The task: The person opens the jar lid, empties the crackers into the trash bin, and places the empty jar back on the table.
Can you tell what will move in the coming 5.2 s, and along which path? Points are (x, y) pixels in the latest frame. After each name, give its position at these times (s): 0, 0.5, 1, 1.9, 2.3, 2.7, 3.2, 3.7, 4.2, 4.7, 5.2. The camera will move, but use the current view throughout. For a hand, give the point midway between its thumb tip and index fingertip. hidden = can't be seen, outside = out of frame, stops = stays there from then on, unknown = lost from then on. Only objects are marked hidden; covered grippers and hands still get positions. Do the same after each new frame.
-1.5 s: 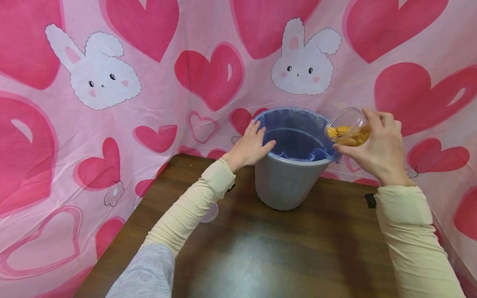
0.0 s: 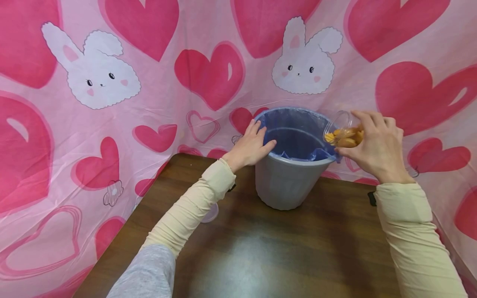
right hand: (348, 130) (346, 129) (344, 130) (346, 131) (346, 131) (346, 133) (346, 134) (344, 134) stops

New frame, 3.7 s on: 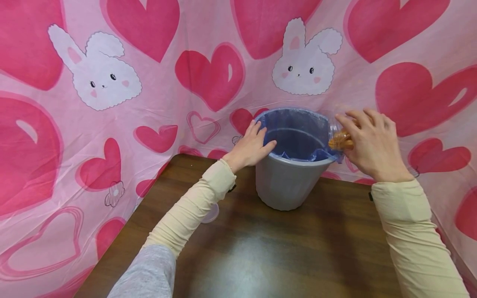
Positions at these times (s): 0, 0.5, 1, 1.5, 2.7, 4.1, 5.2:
clear plastic jar: (343, 134) (342, 134) (340, 134) (340, 133) (338, 133) (336, 133) (333, 134)
bunch of yellow crackers: (341, 142) (339, 141) (337, 142) (337, 142) (334, 139) (333, 140) (331, 141)

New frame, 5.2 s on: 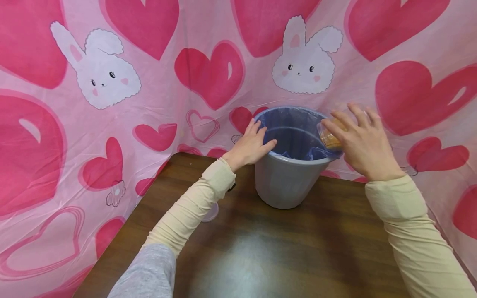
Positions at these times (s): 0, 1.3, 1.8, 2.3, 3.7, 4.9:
clear plastic jar: (333, 132) (332, 132) (332, 132) (333, 133) (340, 140) (343, 153)
right hand: (339, 138) (339, 137) (339, 136) (340, 134) (345, 142) (349, 155)

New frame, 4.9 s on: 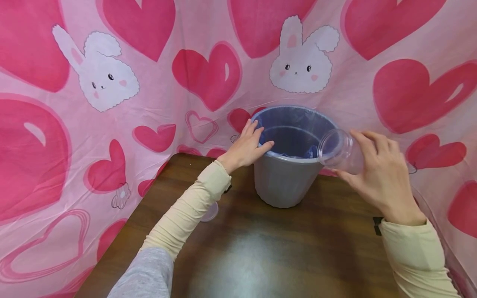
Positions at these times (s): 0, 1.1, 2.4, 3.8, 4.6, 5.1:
clear plastic jar: (341, 151) (345, 166) (320, 192) (293, 210) (290, 215) (287, 219)
right hand: (347, 153) (349, 169) (326, 197) (297, 213) (293, 219) (291, 223)

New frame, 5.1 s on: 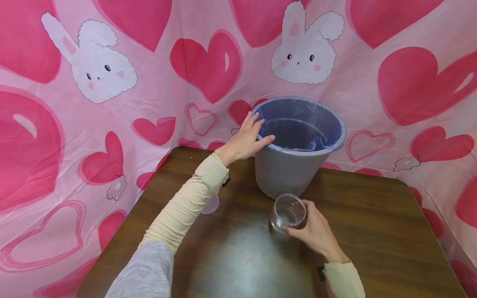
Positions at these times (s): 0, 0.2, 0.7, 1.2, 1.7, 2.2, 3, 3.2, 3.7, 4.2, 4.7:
clear plastic jar: (288, 214) (287, 216) (285, 221) (283, 225) (282, 228) stops
right hand: (292, 217) (292, 218) (288, 223) (287, 227) (286, 230) (286, 232) (287, 232) (293, 230) (319, 203) (331, 152) (324, 145)

